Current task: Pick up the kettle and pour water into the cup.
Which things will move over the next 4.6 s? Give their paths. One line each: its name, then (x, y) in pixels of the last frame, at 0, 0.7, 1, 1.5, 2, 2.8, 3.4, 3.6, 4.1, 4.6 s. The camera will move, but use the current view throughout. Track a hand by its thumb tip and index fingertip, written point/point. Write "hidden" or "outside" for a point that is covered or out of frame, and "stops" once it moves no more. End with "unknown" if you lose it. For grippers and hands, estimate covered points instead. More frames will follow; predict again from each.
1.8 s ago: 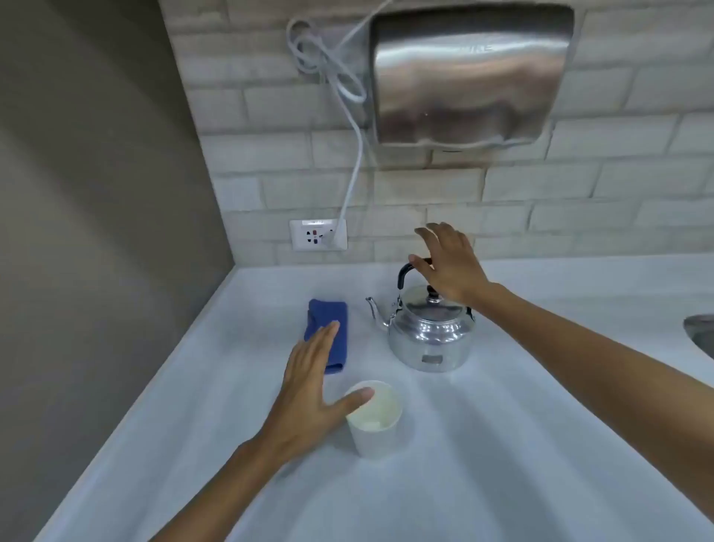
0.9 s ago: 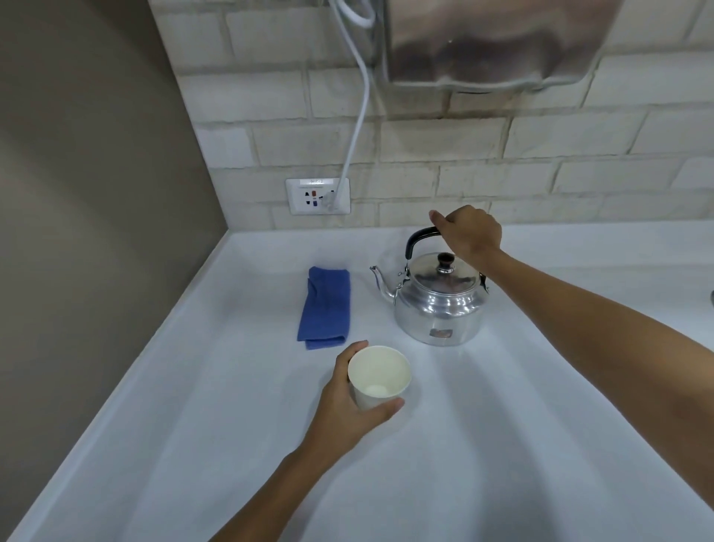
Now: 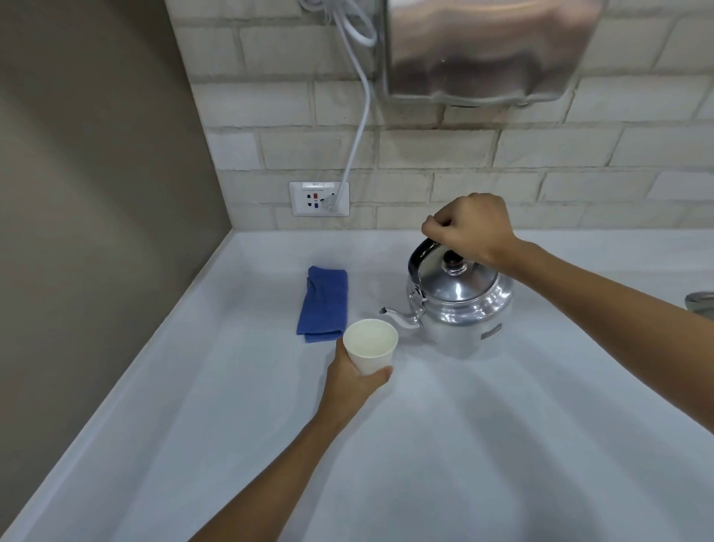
silver kettle with black handle: (460, 300) (454, 295) (455, 292) (462, 285) (465, 282) (467, 278) (472, 276) (471, 274) (469, 281) (461, 300)
right hand: (435, 220)/(464, 231) (415, 222)/(442, 233) (415, 220)/(445, 231) (420, 215)/(449, 227) (423, 215)/(450, 226) (423, 216)/(452, 223) (428, 213)/(455, 221) (427, 210)/(457, 220) (424, 210)/(456, 224) (436, 219)/(465, 237)

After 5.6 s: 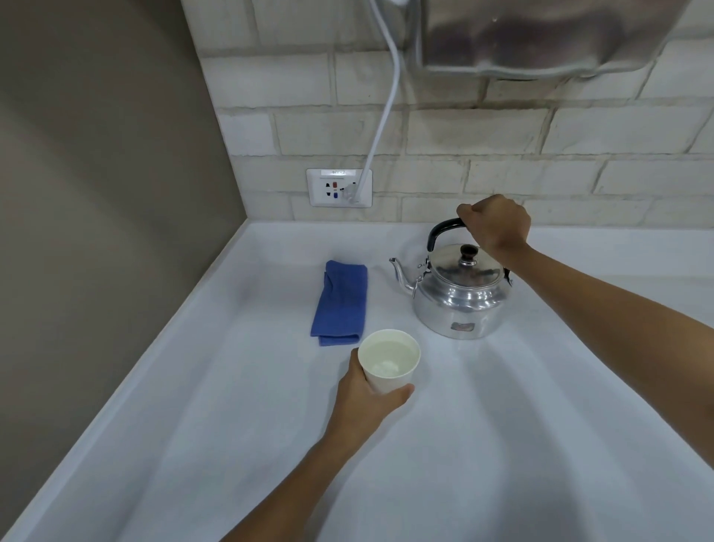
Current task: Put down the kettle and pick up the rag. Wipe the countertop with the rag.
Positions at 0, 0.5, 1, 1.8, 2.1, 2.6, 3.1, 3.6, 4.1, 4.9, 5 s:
folded blue rag: (341, 303) (341, 303) (344, 301) (321, 371) (312, 366) (298, 423) (273, 458) (317, 499) (391, 528) (511, 482) (529, 446)
left hand: (415, 387)/(377, 342) (377, 414)/(359, 350) (356, 293)/(350, 269) (345, 361)/(359, 334) (333, 352)/(334, 325) (315, 398)/(306, 363) (291, 430)/(280, 392) (327, 475)/(319, 436) (374, 464)/(359, 409) (322, 422)/(303, 386) (324, 420)/(304, 386)
right hand: (469, 212)/(484, 228) (473, 223)/(490, 213) (453, 407)/(457, 365) (443, 405)/(454, 369) (442, 406)/(456, 373) (442, 404)/(457, 374) (443, 407)/(458, 374) (444, 406)/(459, 373) (456, 408)/(463, 374) (509, 476)/(507, 432) (517, 435)/(525, 396)

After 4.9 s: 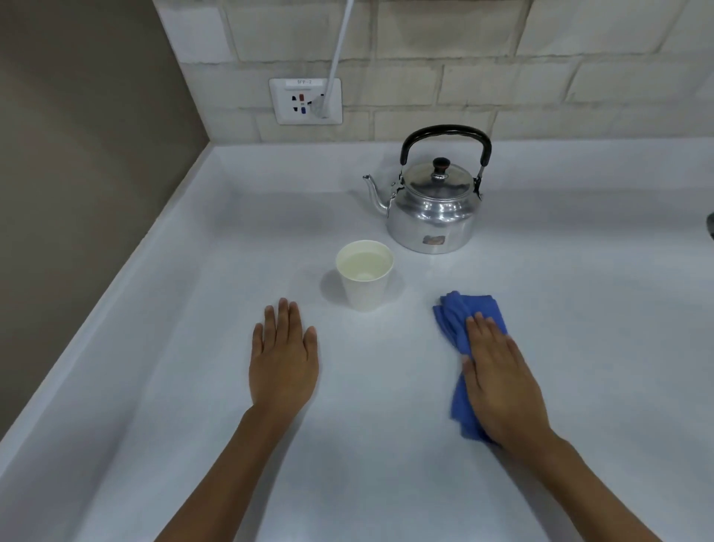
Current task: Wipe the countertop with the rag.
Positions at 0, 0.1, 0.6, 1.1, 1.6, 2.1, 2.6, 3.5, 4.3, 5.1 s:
folded blue rag: (474, 363) (490, 335) (458, 315) (487, 302) (466, 366) (414, 399) (412, 406) (324, 365) (318, 255) (314, 227)
left hand: (305, 329)/(285, 300) (307, 328)/(286, 300) (306, 328)/(286, 297) (306, 329)/(287, 300) (307, 328)/(288, 299) (307, 327)/(287, 299) (434, 390)/(414, 348) (343, 352)/(320, 314) (332, 248)/(325, 224) (327, 221)/(324, 200)
right hand: (472, 356)/(472, 324) (481, 326)/(489, 294) (445, 305)/(445, 271) (481, 296)/(474, 266) (466, 361)/(453, 328) (388, 400)/(391, 362) (446, 302)/(452, 276) (432, 306)/(444, 277) stops

